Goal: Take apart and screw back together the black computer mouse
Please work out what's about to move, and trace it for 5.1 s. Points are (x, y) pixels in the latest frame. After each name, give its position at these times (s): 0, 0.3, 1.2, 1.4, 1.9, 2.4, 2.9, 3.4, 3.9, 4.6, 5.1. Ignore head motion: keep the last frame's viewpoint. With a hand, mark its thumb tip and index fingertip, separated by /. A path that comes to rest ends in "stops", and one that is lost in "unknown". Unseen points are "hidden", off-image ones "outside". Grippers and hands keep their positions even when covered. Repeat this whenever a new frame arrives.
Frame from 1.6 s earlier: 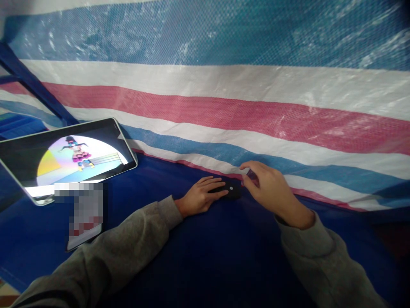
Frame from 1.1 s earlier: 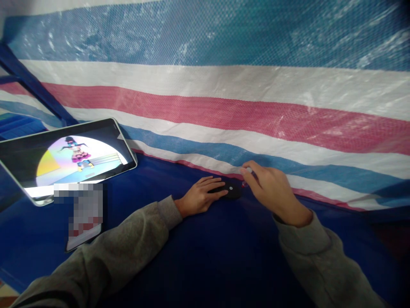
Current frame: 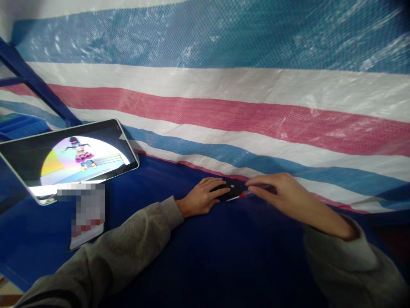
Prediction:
small screwdriver with red and clear handle: (247, 193) (227, 221) (217, 215) stops
black computer mouse body (base): (231, 189) (229, 189) (223, 196) stops
left hand: (219, 198)/(230, 190) (218, 196)/(228, 186) (218, 193)/(221, 188) (218, 194)/(222, 189) (218, 197)/(220, 195) (218, 195)/(219, 195) (218, 193)/(221, 190) (218, 195)/(219, 195) (219, 194)/(219, 195) (218, 193)/(220, 191) (221, 203)/(225, 189)
right hand: (248, 187)/(244, 187) (236, 216)/(228, 219) (225, 205)/(225, 185) stops

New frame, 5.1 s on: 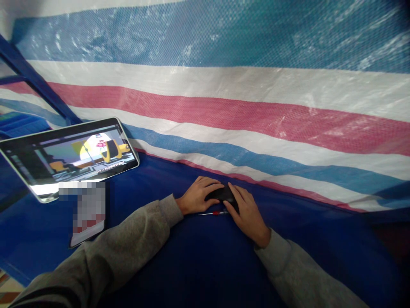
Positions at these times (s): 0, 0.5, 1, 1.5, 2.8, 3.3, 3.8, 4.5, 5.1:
small screwdriver with red and clear handle: (217, 213) (217, 213) (219, 213) (241, 179) (243, 181) (242, 180) (242, 182) stops
black computer mouse body (base): (222, 195) (227, 192) (224, 189) stops
left hand: (220, 201)/(224, 187) (217, 189)/(220, 179) (221, 199)/(226, 183) (219, 197)/(227, 185) stops
right hand: (226, 202)/(228, 183) (233, 197)/(234, 183) (233, 217)/(231, 214) (247, 171)/(246, 174) (241, 172)/(243, 177) (245, 174)/(233, 168) (244, 173)/(236, 172) (242, 169)/(234, 164) (242, 175)/(232, 167)

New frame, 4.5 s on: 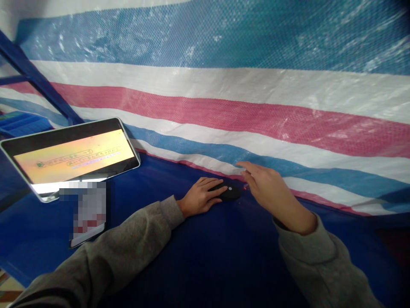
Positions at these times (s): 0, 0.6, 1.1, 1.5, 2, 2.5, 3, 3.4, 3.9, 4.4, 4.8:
right hand: (244, 171)/(235, 165) (244, 177)/(233, 169) (246, 180)/(231, 173) (244, 177)/(231, 171) (245, 178)/(232, 173) (248, 174)/(237, 168) (244, 174)/(236, 173) stops

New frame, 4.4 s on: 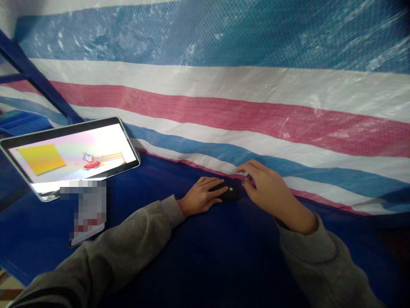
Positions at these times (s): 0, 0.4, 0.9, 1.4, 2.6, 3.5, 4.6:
small screwdriver with red and clear handle: (246, 181) (245, 182) (248, 181) (246, 180) (247, 181) (223, 221) (223, 221)
right hand: (246, 176)/(236, 171) (244, 175)/(237, 172) (243, 176)/(237, 170) (245, 178)/(238, 173) (249, 174)/(241, 171) (238, 220)/(230, 222) (230, 193)/(228, 186)

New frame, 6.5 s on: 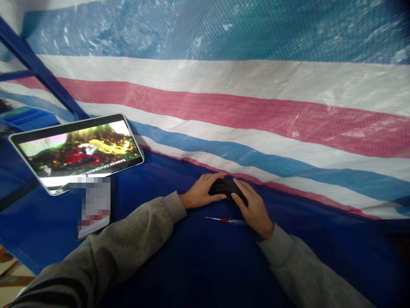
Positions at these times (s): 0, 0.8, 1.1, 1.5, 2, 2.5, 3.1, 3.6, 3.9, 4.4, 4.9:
small orange and green circuit board: hidden (226, 197) (226, 197) (231, 191) (234, 188) (233, 188) (230, 188) (230, 189) (231, 190) (231, 189) (229, 192)
left hand: (225, 198)/(226, 176) (214, 178)/(216, 169) (220, 199)/(228, 189) (223, 193)/(230, 186) (225, 192)/(232, 185) (221, 191)/(232, 183) (223, 193)/(229, 183) (224, 192)/(232, 181) (225, 193)/(232, 184) (226, 195)/(231, 181) (227, 198)/(228, 185)
right hand: (235, 194)/(233, 179) (240, 190)/(238, 174) (241, 190)/(236, 177) (238, 194)/(237, 180) (235, 195)/(237, 181) (235, 195)/(235, 182) (236, 195)/(235, 183) (236, 193)/(234, 194) (237, 194)/(239, 203) (233, 196)/(237, 182) (236, 195)/(233, 191)

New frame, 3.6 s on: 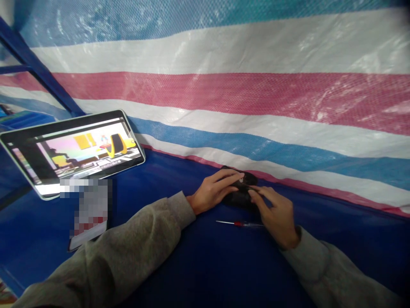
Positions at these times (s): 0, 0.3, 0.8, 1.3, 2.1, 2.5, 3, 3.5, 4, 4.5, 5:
black mouse top shell: (242, 175) (242, 175) (242, 175) (242, 175) (242, 175) (242, 175) (242, 175) (239, 178) (241, 177) (248, 186) (246, 189)
small orange and green circuit board: (244, 187) (245, 187) (246, 186) (243, 189) (242, 190) (240, 195) (241, 198) (239, 199) (239, 199) (239, 199) hidden
left hand: (237, 190)/(246, 176) (238, 191)/(246, 180) (239, 193)/(245, 177) (241, 197)/(241, 182) (238, 194)/(235, 183) (236, 196)/(233, 190) (239, 200)/(233, 193) (225, 177)/(226, 166) (228, 180)/(233, 170) (233, 188)/(236, 169) (242, 209)/(240, 177)
right hand: (251, 191)/(248, 192) (252, 192)/(255, 203) (248, 195)/(251, 179) (251, 193)/(247, 189) (261, 191)/(255, 201) (257, 191)/(252, 202) (256, 191)/(252, 201) (256, 188)/(254, 177) (254, 188)/(256, 176) (265, 191)/(262, 181) (249, 199)/(253, 179)

